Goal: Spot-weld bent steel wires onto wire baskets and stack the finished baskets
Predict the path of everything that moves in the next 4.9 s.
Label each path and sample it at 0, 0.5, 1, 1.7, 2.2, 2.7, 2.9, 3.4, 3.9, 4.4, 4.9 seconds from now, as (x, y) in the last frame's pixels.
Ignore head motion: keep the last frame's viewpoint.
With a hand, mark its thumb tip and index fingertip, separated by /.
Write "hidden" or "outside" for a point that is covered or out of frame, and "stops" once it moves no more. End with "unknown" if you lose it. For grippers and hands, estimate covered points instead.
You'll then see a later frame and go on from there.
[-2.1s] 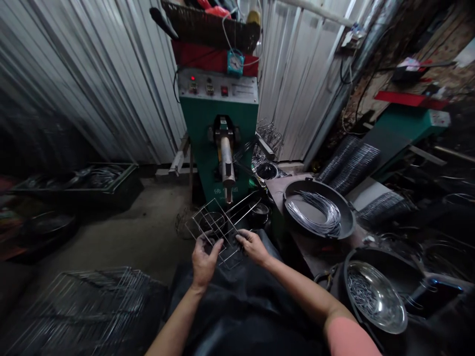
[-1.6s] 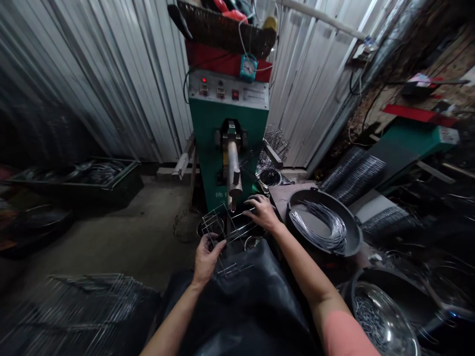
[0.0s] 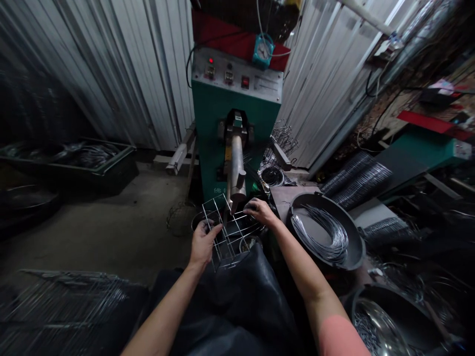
wire basket with arched handle: (227, 231) (228, 233) (223, 227) (222, 225) (223, 226) (215, 237) (207, 253) (224, 318) (218, 352) (223, 332) (226, 316)
left hand: (222, 223)/(214, 222) (222, 223)/(214, 223) (219, 222)/(211, 220) (219, 216)/(209, 214) (218, 214)/(209, 214) (207, 235)/(198, 232) (171, 262)/(169, 256) (147, 254)/(149, 229) (219, 224)/(220, 211) (219, 230)/(224, 223) (217, 222)/(224, 219)
right hand: (243, 211)/(243, 211) (243, 217)/(244, 216) (241, 217)/(246, 217) (237, 211)/(243, 211) (237, 210)/(242, 210) (242, 229)/(243, 217) (266, 230)/(265, 217) (231, 252)/(236, 241) (249, 217)/(246, 213) (244, 227)/(239, 221) (243, 220)/(238, 218)

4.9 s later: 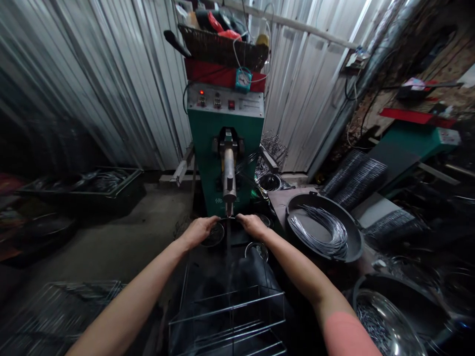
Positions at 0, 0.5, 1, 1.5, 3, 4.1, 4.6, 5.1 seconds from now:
wire basket with arched handle: (227, 307) (228, 304) (227, 300) (230, 298) (230, 306) hidden hidden (214, 278)
left hand: (216, 224)/(222, 222) (217, 224)/(222, 221) (216, 222)/(222, 221) (218, 220)/(222, 222) (174, 272)/(181, 273) unknown
right hand: (239, 221)/(235, 220) (238, 220)/(235, 220) (239, 219)/(236, 219) (239, 219)/(237, 220) (282, 236)/(281, 238) (367, 321)/(365, 324) (392, 334)/(393, 335) (294, 266)/(292, 270)

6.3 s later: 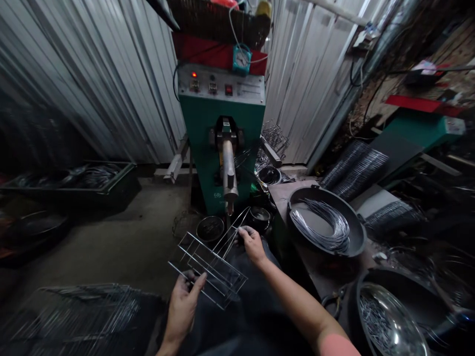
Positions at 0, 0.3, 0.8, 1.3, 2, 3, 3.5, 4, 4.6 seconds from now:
wire basket with arched handle: (210, 265) (209, 257) (207, 249) (202, 248) (209, 269) hidden hidden (217, 275) (209, 276)
small wire hook: (237, 228) (233, 223) (233, 217) hidden hidden hidden hidden hidden hidden
left hand: (205, 274)/(196, 275) (204, 264)/(196, 266) (203, 251)/(194, 255) (202, 249)/(193, 252) (183, 295)/(182, 282) unknown
right hand: (238, 227)/(237, 234) (235, 222)/(235, 227) (234, 214)/(234, 219) (224, 249)/(224, 258) (228, 259)/(227, 274) (341, 269)/(341, 265) (371, 320)/(372, 318) (385, 328)/(383, 328) (301, 248)/(297, 249)

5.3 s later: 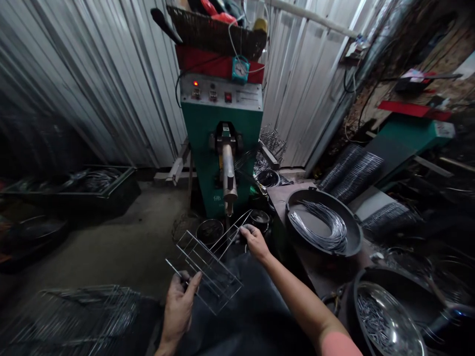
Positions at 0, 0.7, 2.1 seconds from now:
wire basket with arched handle: (209, 267) (204, 252) (201, 246)
small wire hook: (238, 227) (233, 219) hidden
left hand: (201, 273)/(191, 275) (199, 258)/(191, 263) (198, 247)/(189, 250)
right hand: (240, 227)/(239, 234) (234, 219)/(234, 225) (225, 256)/(226, 263)

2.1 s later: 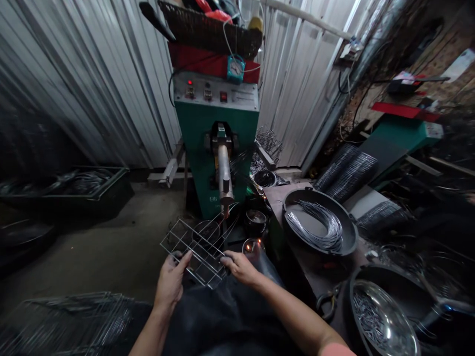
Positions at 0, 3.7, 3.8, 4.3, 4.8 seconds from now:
wire basket with arched handle: (197, 250) outside stops
rectangular wire basket: hidden outside (56, 347) (216, 289) (211, 266)
left hand: (193, 251)/(184, 255) outside outside (174, 283)/(173, 260) (211, 274)/(203, 259)
right hand: (222, 260)/(222, 267) (252, 255)/(250, 254) (243, 260)/(241, 253) (244, 275)/(240, 279) (245, 274)/(234, 275)

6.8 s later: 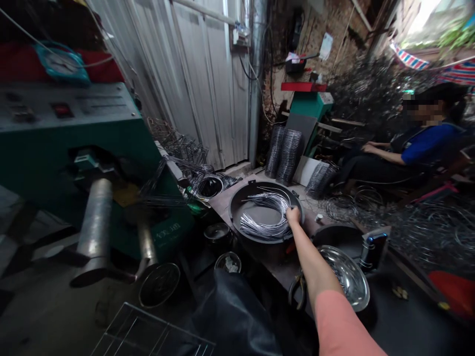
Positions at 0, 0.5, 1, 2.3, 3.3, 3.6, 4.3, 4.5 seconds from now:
rectangular wire basket: hidden hidden hidden (101, 355) (114, 326) stops
bent steel wire: (278, 201) (253, 177) (220, 236) (171, 269) (166, 255) (166, 252) stops
right hand: (288, 210)/(290, 209) (266, 180)/(264, 177) (234, 219)/(232, 220) (181, 271)/(184, 269) (177, 252)/(173, 255) stops

